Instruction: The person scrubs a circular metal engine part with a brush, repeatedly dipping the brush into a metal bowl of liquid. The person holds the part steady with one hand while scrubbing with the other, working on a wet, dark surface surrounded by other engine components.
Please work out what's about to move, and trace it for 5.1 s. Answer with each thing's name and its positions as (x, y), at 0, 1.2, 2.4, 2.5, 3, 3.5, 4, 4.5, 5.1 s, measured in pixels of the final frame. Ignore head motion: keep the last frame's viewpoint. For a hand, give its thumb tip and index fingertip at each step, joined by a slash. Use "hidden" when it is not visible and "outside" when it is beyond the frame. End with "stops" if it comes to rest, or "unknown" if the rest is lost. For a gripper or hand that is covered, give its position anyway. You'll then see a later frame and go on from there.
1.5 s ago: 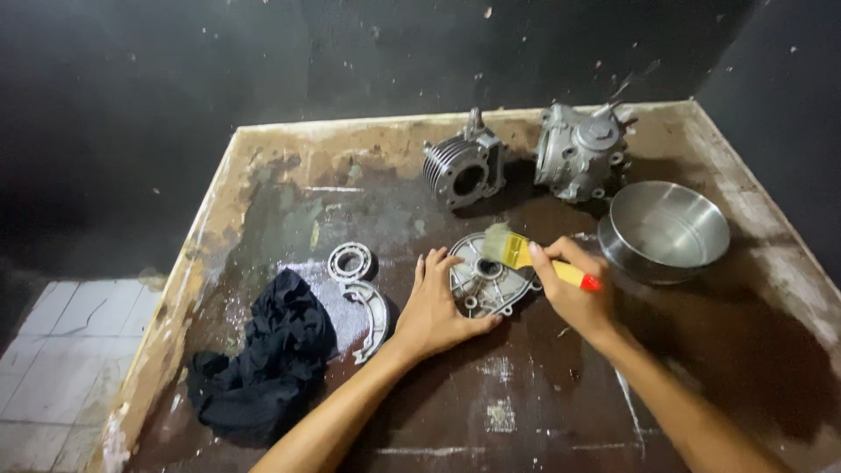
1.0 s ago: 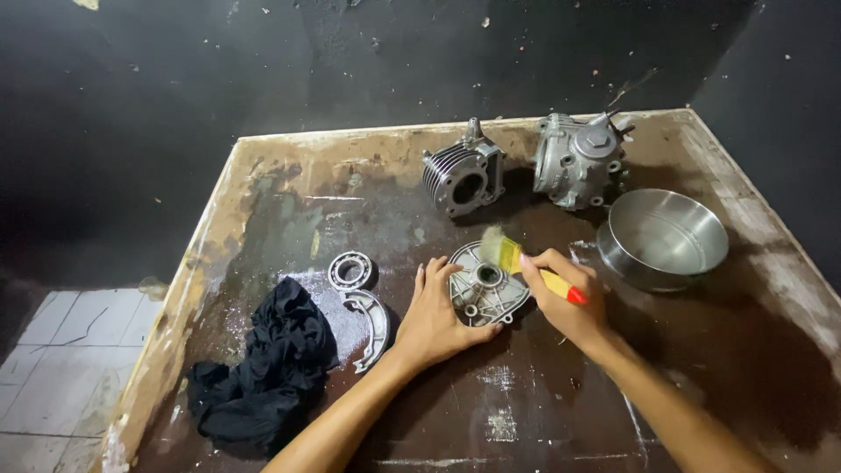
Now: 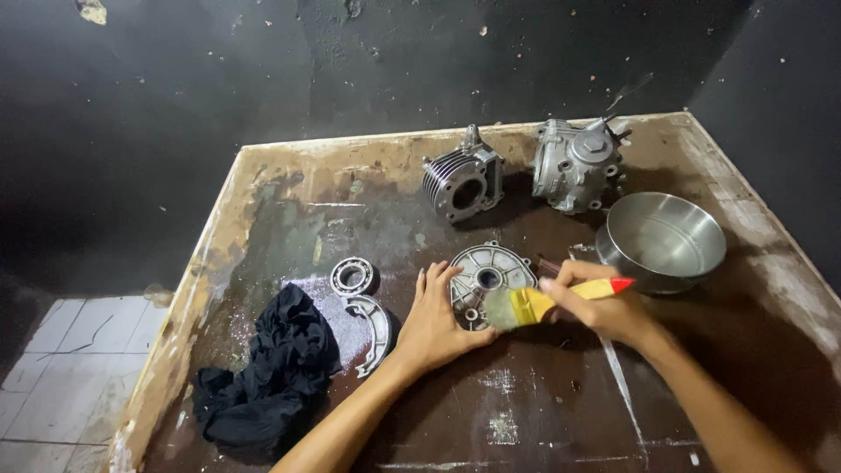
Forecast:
yellow paintbrush with red tip: (555, 298) (564, 275) (578, 265) (561, 285) (574, 273) (692, 223) (543, 282) (526, 296) (516, 298)
right hand: (550, 287)/(560, 300) (558, 260)/(560, 277) (571, 252)/(578, 268) (553, 274)/(562, 288) (567, 260)/(575, 277) (701, 202)/(710, 220) (535, 272)/(540, 287) (521, 284)/(524, 290) (504, 295)/(509, 306)

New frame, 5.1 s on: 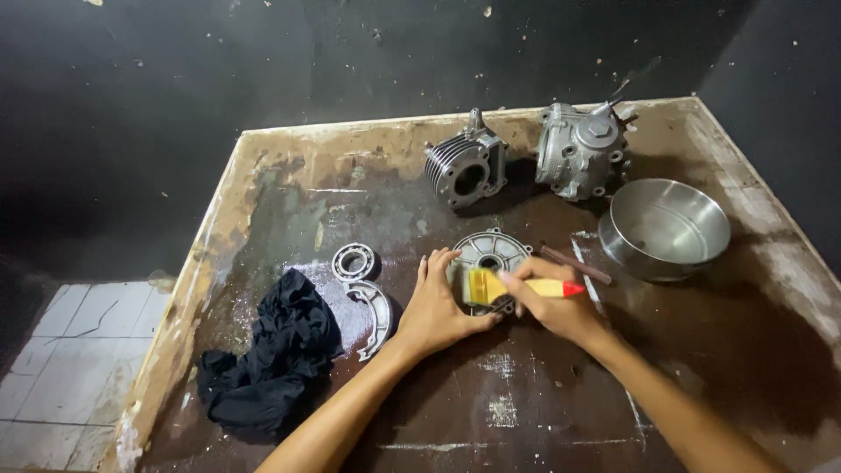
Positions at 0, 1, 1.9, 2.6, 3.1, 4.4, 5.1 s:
yellow paintbrush with red tip: (516, 286) (523, 272) (553, 283) (560, 281) (563, 275) (539, 289) (551, 279)
left hand: (494, 320)/(453, 251) (497, 322)/(452, 250) (495, 317)/(450, 265) (486, 354)/(461, 265) (502, 340)/(463, 266) (501, 326)/(455, 255) (503, 327)/(459, 260)
right hand: (504, 283)/(510, 294) (522, 264)/(528, 267) (550, 267)/(557, 272) (553, 276)/(560, 281) (560, 260)/(563, 269) (535, 277)/(538, 283) (542, 278)/(544, 285)

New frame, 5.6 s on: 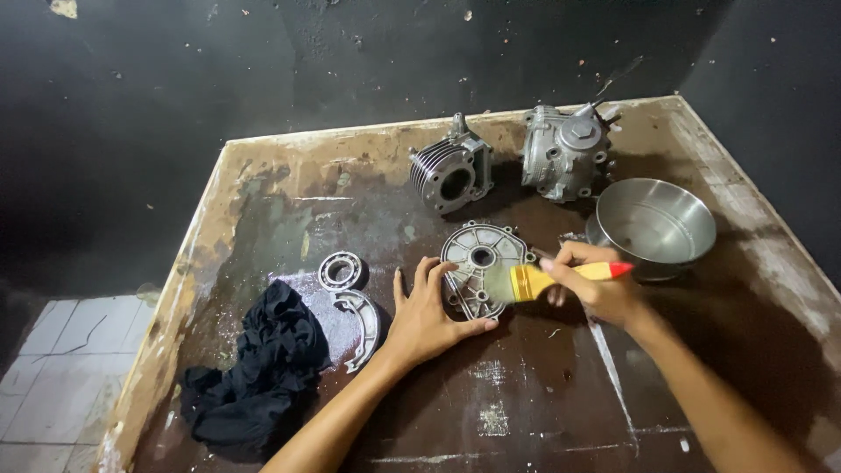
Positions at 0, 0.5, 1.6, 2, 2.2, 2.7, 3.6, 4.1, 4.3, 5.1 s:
yellow paintbrush with red tip: (555, 277) (562, 258) (559, 265) (565, 271) (563, 281) (569, 260) (568, 256) (550, 264) (524, 280) (529, 256)
round ribbed metal engine cover: (482, 271) (483, 268) (481, 269) (483, 268) (485, 269) (481, 268) (490, 278) stops
left hand: (493, 329)/(447, 263) (492, 325)/(448, 262) (494, 328)/(445, 264) (496, 328)/(447, 265) (495, 328)/(444, 265) (501, 324)/(455, 260) (498, 338)/(456, 273) (498, 343)/(457, 277) (499, 346)/(458, 277) (502, 349)/(461, 266)
right hand: (553, 260)/(555, 272) (559, 246)/(563, 258) (553, 252)/(559, 265) (561, 256)/(564, 272) (561, 260)/(565, 276) (569, 248)/(572, 262) (565, 245)/(565, 255) (542, 263)/(540, 273) (528, 263)/(530, 276) (526, 250)/(530, 258)

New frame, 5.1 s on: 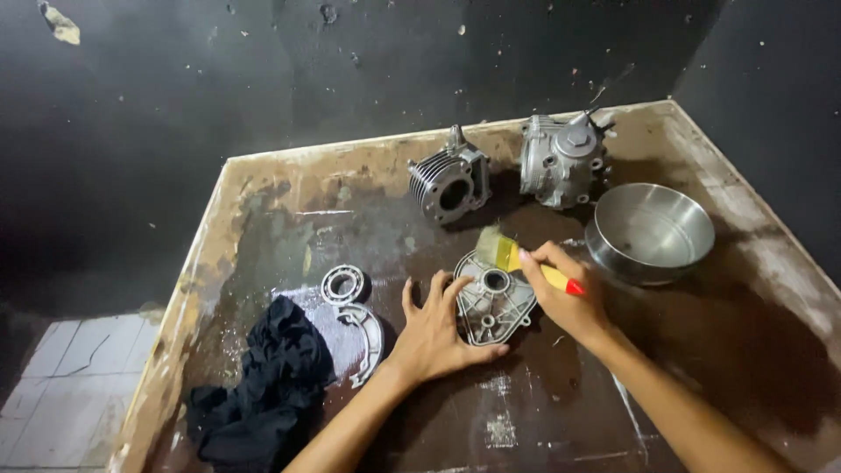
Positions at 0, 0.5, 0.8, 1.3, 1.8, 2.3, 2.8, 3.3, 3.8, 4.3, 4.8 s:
yellow paintbrush with red tip: (528, 264) (538, 281) (561, 278) (564, 291) (556, 297) (652, 246) (687, 217) (567, 278) (585, 280) (578, 294) (589, 281)
left hand: (504, 357)/(461, 275) (500, 357)/(460, 274) (502, 357)/(464, 275) (502, 357)/(463, 276) (501, 356)/(464, 275) (497, 352)/(459, 275) (486, 348)/(453, 271) (502, 352)/(460, 275) (507, 354)/(467, 273) stops
right hand: (526, 259)/(530, 266) (530, 276)/(539, 289) (557, 266)/(562, 279) (553, 284)/(563, 301) (556, 276)/(562, 293) (652, 226)/(650, 249) (693, 193)/(694, 215) (562, 265)/(563, 278) (580, 265)/(579, 281) (571, 283)/(577, 298) (580, 266)/(585, 281)

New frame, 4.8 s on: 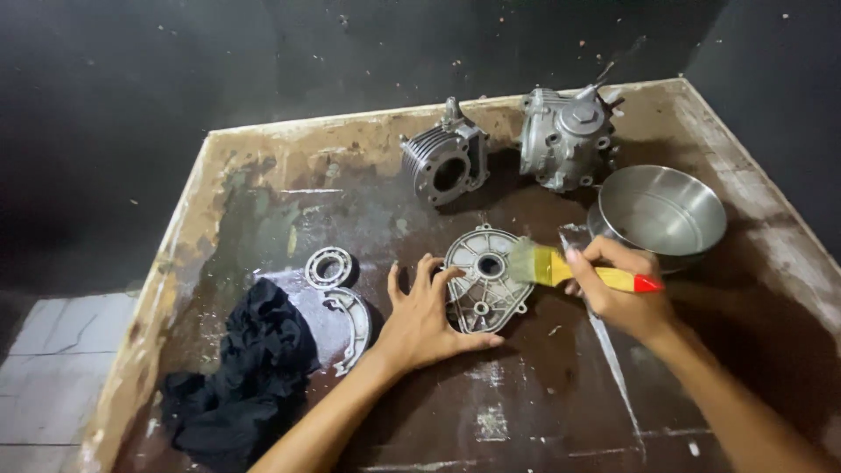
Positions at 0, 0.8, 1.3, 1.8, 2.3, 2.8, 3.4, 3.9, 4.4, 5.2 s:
yellow paintbrush with red tip: (581, 271) (566, 267) (535, 284) (521, 297) (514, 283) (532, 264) (547, 282) (569, 293) (571, 300) (591, 262)
right hand: (572, 255)/(576, 270) (561, 256)/(560, 267) (530, 281)/(529, 281) (515, 297)/(515, 302) (507, 285)/(506, 282) (527, 257)/(529, 258) (543, 272)/(545, 287) (561, 276)/(566, 292) (563, 287)/(574, 304) (588, 247)/(589, 262)

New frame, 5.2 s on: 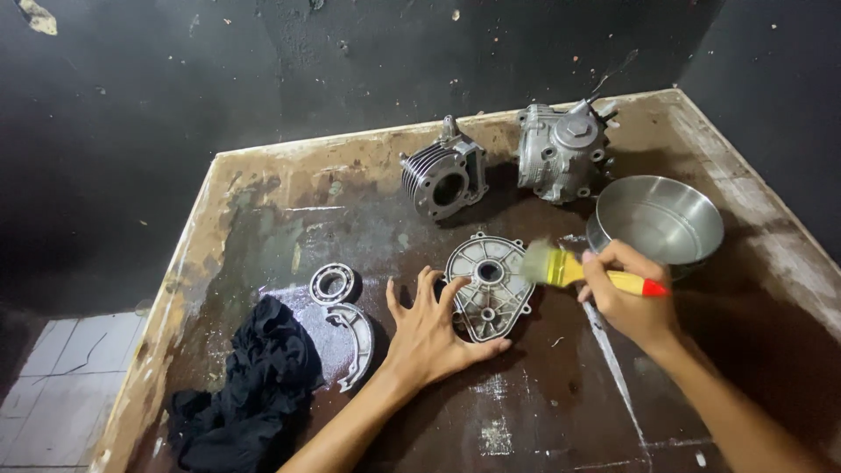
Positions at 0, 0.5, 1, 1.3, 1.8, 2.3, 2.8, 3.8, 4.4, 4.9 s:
yellow paintbrush with red tip: (590, 273) (565, 302) (575, 282) (574, 284) (582, 268) (567, 291) (567, 288) (569, 283) (578, 279) (563, 291)
right hand: (586, 258)/(588, 273) (558, 291)/(562, 306) (568, 273)/(573, 288) (567, 275)/(573, 290) (577, 257)/(574, 269) (559, 280)/(563, 295) (561, 277)/(567, 288) (564, 271)/(566, 286) (573, 267)/(574, 281) (556, 281)/(560, 293)

